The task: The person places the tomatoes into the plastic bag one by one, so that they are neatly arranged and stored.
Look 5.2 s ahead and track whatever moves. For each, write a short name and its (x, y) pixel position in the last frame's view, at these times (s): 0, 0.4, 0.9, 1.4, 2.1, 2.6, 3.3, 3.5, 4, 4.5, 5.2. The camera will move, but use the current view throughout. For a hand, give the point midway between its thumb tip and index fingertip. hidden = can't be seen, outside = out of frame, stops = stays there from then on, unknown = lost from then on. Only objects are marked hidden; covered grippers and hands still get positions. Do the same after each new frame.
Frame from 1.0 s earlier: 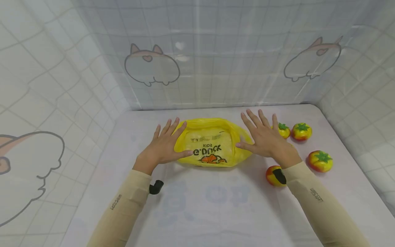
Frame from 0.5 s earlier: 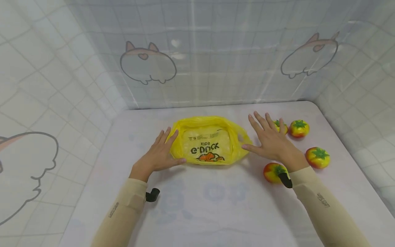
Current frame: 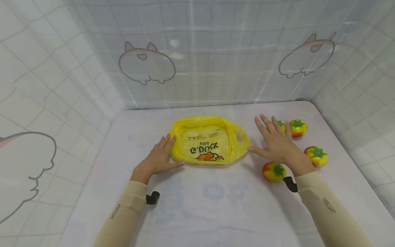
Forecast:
yellow-red toy tomato: (274, 172) (274, 172) (274, 172) (274, 172) (274, 172) (274, 172) (271, 170) (268, 168) (264, 157) (256, 146) (240, 136)
right hand: (248, 133) (259, 136) (273, 152) (275, 167) (268, 171) (268, 171) (265, 171) (263, 168) (258, 158) (249, 147) (234, 137)

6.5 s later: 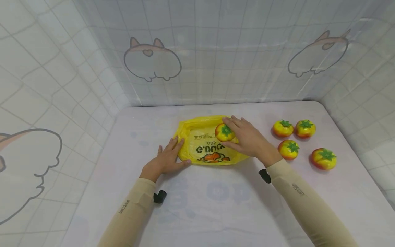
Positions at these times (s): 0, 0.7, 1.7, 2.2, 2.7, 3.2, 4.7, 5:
yellow-red toy tomato: (225, 132) (209, 128) (201, 129) (198, 132) stops
right hand: (218, 132) (201, 127) (193, 129) (190, 131) unknown

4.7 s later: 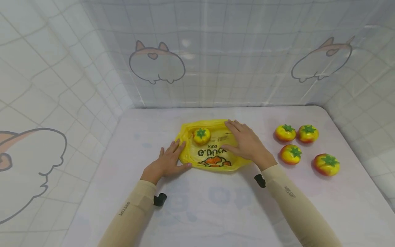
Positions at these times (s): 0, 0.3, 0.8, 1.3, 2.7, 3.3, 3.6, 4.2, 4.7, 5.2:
yellow-red toy tomato: (291, 154) (291, 154) (291, 154) (291, 154) (291, 154) (291, 154) (291, 154) (290, 154) (289, 154) (283, 148)
right hand: (219, 135) (228, 136) (236, 137) (248, 139) (280, 145) (282, 148) (282, 150) (283, 151) (281, 153) (276, 147)

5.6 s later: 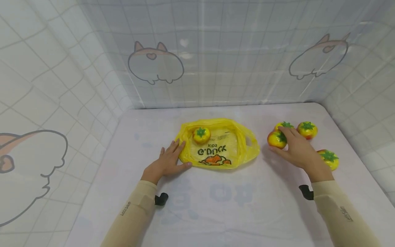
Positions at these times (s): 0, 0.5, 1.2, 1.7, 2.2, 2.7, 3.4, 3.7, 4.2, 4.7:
yellow-red toy tomato: (278, 139) (265, 133) (250, 129) (237, 128) (224, 132) (219, 134) stops
right hand: (270, 139) (258, 132) (242, 129) (229, 129) (216, 132) (210, 134) (210, 136) (210, 137) (210, 135) (216, 132)

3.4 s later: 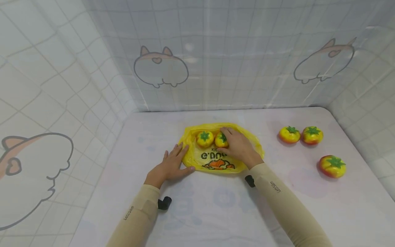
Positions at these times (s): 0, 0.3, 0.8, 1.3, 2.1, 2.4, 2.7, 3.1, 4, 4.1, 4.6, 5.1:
right hand: (214, 140) (214, 140) (214, 138) (220, 135) (235, 127) (242, 127) (253, 128) (271, 130) (311, 145) (316, 147) (322, 156) (323, 158)

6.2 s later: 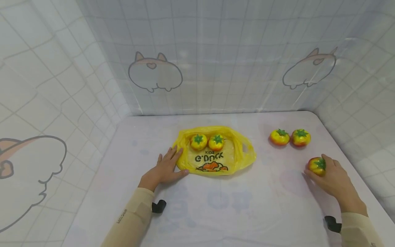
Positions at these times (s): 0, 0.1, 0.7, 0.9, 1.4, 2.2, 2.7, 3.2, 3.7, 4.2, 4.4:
yellow-red toy tomato: (318, 166) (317, 166) (314, 161) (314, 158) (305, 156) (288, 148) (277, 142) (265, 138) (254, 137) (244, 139) (240, 140)
right hand: (314, 164) (313, 164) (308, 159) (307, 156) (298, 154) (280, 145) (269, 141) (257, 137) (246, 136) (235, 138) (231, 140)

